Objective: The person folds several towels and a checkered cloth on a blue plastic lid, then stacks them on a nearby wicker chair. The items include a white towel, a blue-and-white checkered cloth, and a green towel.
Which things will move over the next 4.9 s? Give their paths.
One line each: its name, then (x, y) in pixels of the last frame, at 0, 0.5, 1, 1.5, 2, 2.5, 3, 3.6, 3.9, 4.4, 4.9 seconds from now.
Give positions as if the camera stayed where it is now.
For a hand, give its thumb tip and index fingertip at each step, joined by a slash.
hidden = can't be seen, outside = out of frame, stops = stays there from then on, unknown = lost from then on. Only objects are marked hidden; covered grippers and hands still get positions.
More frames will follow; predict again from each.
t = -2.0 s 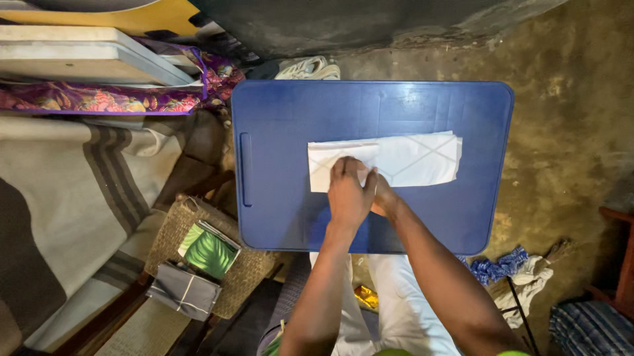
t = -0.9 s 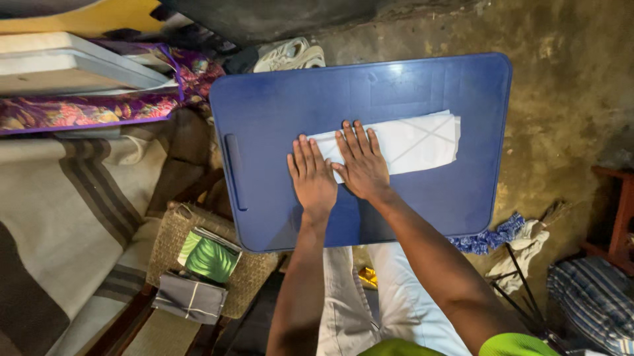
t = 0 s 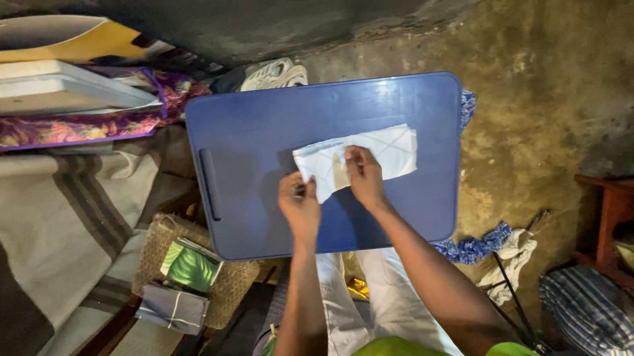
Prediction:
white towel with thin diagonal lines: (357, 160) (392, 153) (385, 152) (384, 152) (392, 153) (360, 184) (238, 304) (203, 273) (210, 260) (187, 257) (187, 257)
gray-blue cloth with white grid and mustache print: (172, 310) (172, 310) (172, 310) (172, 310) (172, 310) (172, 310) (172, 310) (172, 310) (172, 310) (175, 308) (144, 347)
left hand: (312, 178)/(305, 174) (407, 172)/(401, 157) (379, 167)/(372, 143) (380, 165)/(373, 140) (374, 178)/(347, 163) (347, 196)/(343, 184) (242, 322)/(239, 304) (217, 285)/(214, 278) (215, 275)/(214, 274) (207, 297)/(205, 300) (171, 355)/outside
right hand: (347, 157)/(348, 148) (421, 139)/(420, 140) (380, 163)/(387, 134) (379, 163)/(385, 133) (410, 162)/(436, 140) (382, 179)/(380, 171) (237, 284)/(230, 270) (194, 253)/(186, 250) (209, 237)/(201, 228) (197, 252)/(191, 244) (225, 294)/(224, 284)

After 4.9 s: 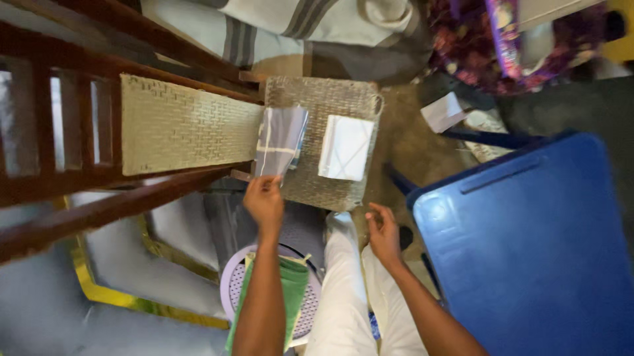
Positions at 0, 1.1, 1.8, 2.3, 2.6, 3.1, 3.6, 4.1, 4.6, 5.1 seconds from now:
gray-blue cloth with white grid and mustache print: (280, 142) outside outside outside outside outside outside outside outside outside
left hand: (279, 178)/(274, 180) outside outside outside outside outside outside outside outside outside
right hand: (368, 214)/(370, 205) outside outside outside outside outside outside outside outside outside

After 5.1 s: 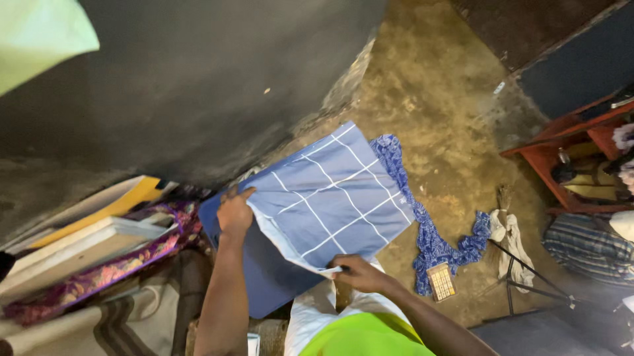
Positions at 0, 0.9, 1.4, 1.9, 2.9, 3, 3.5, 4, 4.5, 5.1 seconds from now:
gray-blue cloth with white grid and mustache print: (329, 198) (308, 218) (302, 225) (312, 237) (303, 233) (300, 230) (305, 218) (303, 223) (305, 221) (299, 205)
left hand: (242, 204)/(254, 189) (251, 291)/(231, 304) (253, 319)/(247, 331) (254, 348)/(252, 346) (224, 338)/(222, 334) (215, 322)/(214, 318) (204, 255)/(204, 256) (221, 249)/(199, 251) (217, 252)/(205, 255) (203, 279)/(204, 277)
right hand: (335, 276)/(329, 270) (370, 238)/(367, 228) (404, 222)/(415, 219) (419, 232)/(421, 233) (433, 205)/(429, 198) (423, 191)/(419, 182) (367, 143)/(374, 147) (365, 152)/(366, 138) (374, 151)/(376, 142) (415, 171)/(411, 164)

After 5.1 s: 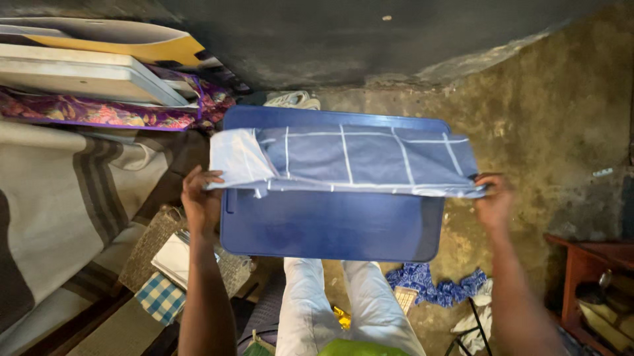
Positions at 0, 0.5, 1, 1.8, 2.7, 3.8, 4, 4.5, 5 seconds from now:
gray-blue cloth with white grid and mustache print: (347, 161) (345, 181) (342, 184) (342, 142) (344, 167) (354, 163) (355, 164) (350, 159) (324, 162)
left hand: (216, 181)/(219, 181) (230, 214)/(232, 204) (234, 163)/(234, 144) (203, 177)/(206, 163) (223, 173)/(220, 166) (433, 173)/(420, 147) (436, 173)/(420, 147) (436, 164)/(423, 150) (357, 158)/(354, 152)
right hand: (475, 191)/(478, 183) (459, 217)/(456, 209) (440, 170)/(440, 149) (479, 181)/(475, 171) (473, 176)/(473, 175) (472, 167)/(472, 167) (471, 173)/(470, 173) (443, 169)/(445, 162) (388, 176)/(392, 165)

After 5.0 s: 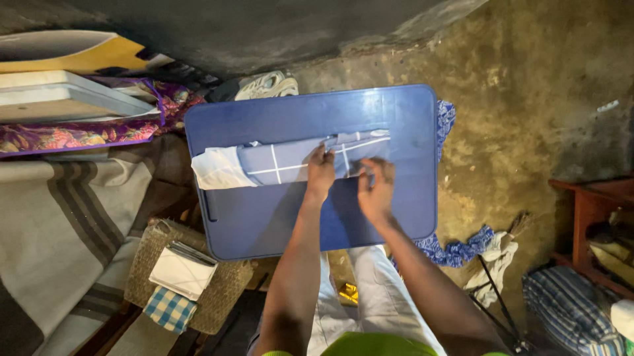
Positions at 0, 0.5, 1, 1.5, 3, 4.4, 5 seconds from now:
gray-blue cloth with white grid and mustache print: (294, 161) (292, 163) (288, 164) (294, 165) (263, 168) (265, 164) (290, 181)
left hand: (331, 150)/(328, 144) (355, 159)/(343, 138) (374, 162)/(360, 136) (372, 167)/(357, 152) (258, 168)/(245, 147) (273, 205)/(269, 191) (308, 222)/(306, 200)
right hand: (362, 170)/(365, 159) (380, 157)/(390, 154) (378, 152)/(389, 154) (377, 156)/(387, 160) (266, 175)/(281, 146) (314, 163)/(301, 159) (326, 176)/(320, 176)

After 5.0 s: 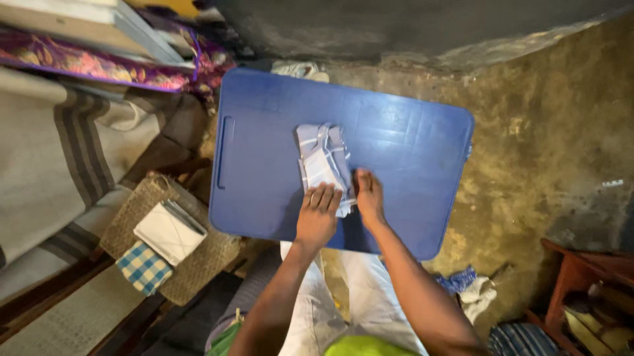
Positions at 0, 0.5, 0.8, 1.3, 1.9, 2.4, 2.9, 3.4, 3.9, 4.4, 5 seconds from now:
gray-blue cloth with white grid and mustache print: (324, 166) (329, 149) (330, 150) (330, 138) (331, 141) (324, 151) (307, 184) (291, 203) (306, 196) (364, 219) (353, 174)
left hand: (333, 211)/(338, 188) (334, 176)/(339, 160) (334, 136)/(336, 126) (337, 150)/(330, 130) (330, 159)/(321, 132) (316, 169)/(306, 142) (318, 224)/(316, 210) (294, 242)/(270, 226) (324, 241)/(310, 208) (320, 214)/(328, 213) (257, 166)/(252, 161)
right hand: (360, 170)/(351, 169) (360, 141)/(341, 146) (346, 151)/(350, 147) (341, 150)/(352, 133) (334, 152)/(340, 127) (338, 161)/(347, 152) (351, 176)/(331, 184) (307, 194)/(305, 188) (326, 216)/(324, 205) (407, 218)/(399, 223) (462, 176)/(464, 179)

